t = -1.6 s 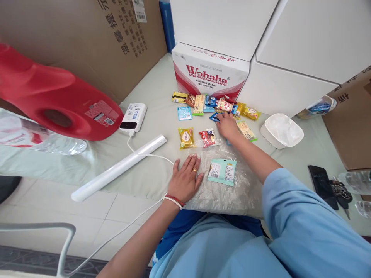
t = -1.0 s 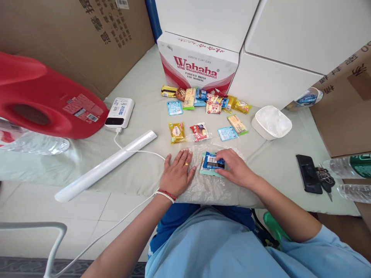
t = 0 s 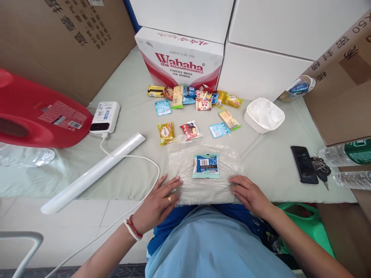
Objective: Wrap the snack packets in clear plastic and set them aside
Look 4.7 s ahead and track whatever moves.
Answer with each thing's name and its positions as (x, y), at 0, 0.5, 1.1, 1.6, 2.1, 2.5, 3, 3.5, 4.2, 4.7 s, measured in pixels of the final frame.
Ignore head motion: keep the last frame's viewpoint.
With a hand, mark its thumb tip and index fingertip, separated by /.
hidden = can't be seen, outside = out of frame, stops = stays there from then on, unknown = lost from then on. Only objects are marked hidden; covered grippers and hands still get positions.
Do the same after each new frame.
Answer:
dark blue snack packet: (207, 164) (207, 164) (209, 159) (209, 158) (205, 160) (206, 163) (206, 163) (209, 161) (202, 164) (201, 158)
mint green snack packet: (206, 173) (206, 173) (213, 170) (213, 169) (200, 174) (198, 173) (197, 174) (210, 169) (197, 159) (204, 169)
clear plastic sheet: (204, 178) (206, 166) (213, 159) (220, 159) (205, 170) (201, 171) (199, 173) (211, 169) (201, 165) (201, 166)
left hand: (174, 201)/(180, 199) (176, 163)/(175, 166) (206, 171)/(213, 162) (205, 167)/(212, 159) (187, 171)/(197, 166) (185, 165)/(192, 163) (190, 167)/(183, 166) (206, 169)/(213, 166) (204, 178)/(209, 177) (202, 163)/(197, 157)
right hand: (234, 193)/(231, 194) (230, 157)/(231, 160) (226, 153)/(227, 156) (204, 141)/(202, 141) (212, 172)/(197, 170) (211, 175)/(195, 174) (208, 177)/(197, 174) (216, 177)/(209, 177) (204, 161)/(204, 163) (204, 159)/(205, 161)

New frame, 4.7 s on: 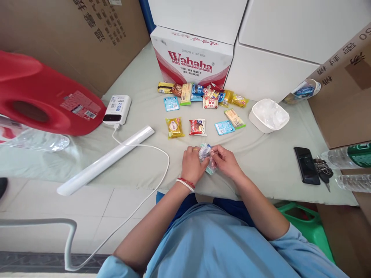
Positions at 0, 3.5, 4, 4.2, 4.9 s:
clear plastic sheet: (208, 158) hidden (309, 81) (309, 80) (311, 79)

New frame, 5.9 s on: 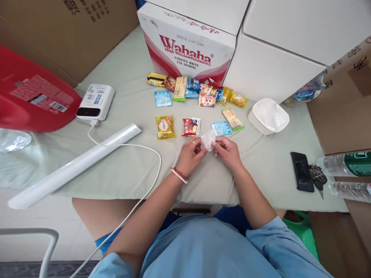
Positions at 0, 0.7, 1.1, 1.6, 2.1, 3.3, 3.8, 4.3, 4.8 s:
clear plastic sheet: (208, 141) (213, 148) (217, 148) (211, 142) (216, 143) (219, 151) (222, 162) (224, 160) (211, 155)
left hand: (209, 150)/(208, 146) (203, 147)/(198, 149) (218, 161)/(213, 151) (195, 138)/(194, 138) (199, 141)/(195, 142) (198, 141)/(196, 142) (197, 137)/(194, 139) (193, 139)/(187, 134) (232, 181)/(227, 181)
right hand: (213, 144)/(213, 144) (226, 143)/(226, 145) (225, 141)/(228, 141) (225, 143)/(226, 138) (233, 138)/(231, 137) (235, 147)/(236, 146) (251, 176)/(250, 175) (261, 175)/(261, 175) (235, 190)/(233, 190)

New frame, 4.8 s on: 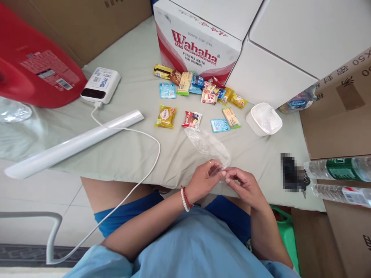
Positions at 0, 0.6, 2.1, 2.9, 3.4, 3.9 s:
clear plastic sheet: (209, 147) (201, 172) (207, 166) (209, 166) (208, 163) (209, 159)
left hand: (226, 172)/(221, 172) (178, 186)/(167, 166) (177, 134)/(176, 142) (182, 159)/(179, 164) (178, 158)/(175, 154) (184, 175)/(190, 152)
right hand: (228, 180)/(225, 180) (234, 188)/(230, 166) (234, 154)/(235, 153) (235, 154)/(236, 154) (236, 153)/(237, 153) (237, 156)/(240, 151)

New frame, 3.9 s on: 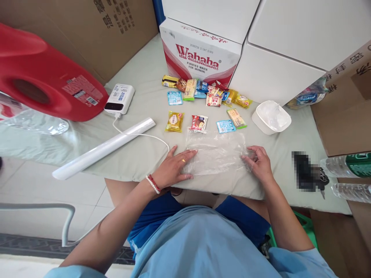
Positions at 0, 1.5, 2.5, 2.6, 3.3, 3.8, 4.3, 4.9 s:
green-edged cracker packet: (190, 89) (190, 89) (190, 89) (190, 89) (212, 151) (210, 154) (215, 158) (215, 158)
left hand: (194, 175)/(199, 152) (183, 162)/(193, 153) (204, 156)/(202, 140) (204, 156)/(202, 141) (201, 154)/(201, 141) (197, 152)/(200, 140) (204, 156)/(200, 141) (209, 189)/(216, 177)
right hand: (245, 155)/(248, 149) (188, 192)/(180, 180) (199, 116)/(198, 117) (192, 102)/(194, 106) (229, 156)/(226, 157) (217, 166)/(213, 155) (231, 140)/(229, 136) (240, 119)/(240, 115)

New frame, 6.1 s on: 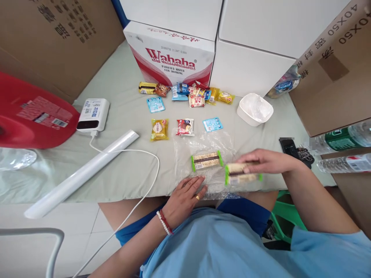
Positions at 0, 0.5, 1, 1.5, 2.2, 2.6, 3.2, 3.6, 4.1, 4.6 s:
clear plastic sheet: (206, 164) (206, 164) (206, 164) (202, 167) (205, 154) (209, 153) (204, 160) (208, 159) (213, 158) (218, 161)
green-edged cracker packet: (242, 173) (202, 160) (202, 161) (206, 161) (206, 161) (210, 159) (203, 159) (204, 158) (210, 158) (210, 160)
left hand: (196, 195)/(208, 188) (188, 199)/(201, 189) (185, 201)/(197, 189) (176, 197)/(186, 191) (171, 149)/(166, 141) (202, 160)/(203, 153) (180, 165)/(184, 162) (193, 154)/(181, 144) (207, 163)/(208, 159) (208, 170)/(210, 156)
right hand: (242, 173)/(232, 173) (205, 168)/(199, 153) (204, 169)/(197, 156) (226, 204)/(216, 177) (236, 148)/(233, 143) (203, 139)/(202, 131) (209, 166)/(198, 162) (209, 168)/(197, 165) (220, 163)/(212, 163) (230, 157)/(233, 158)

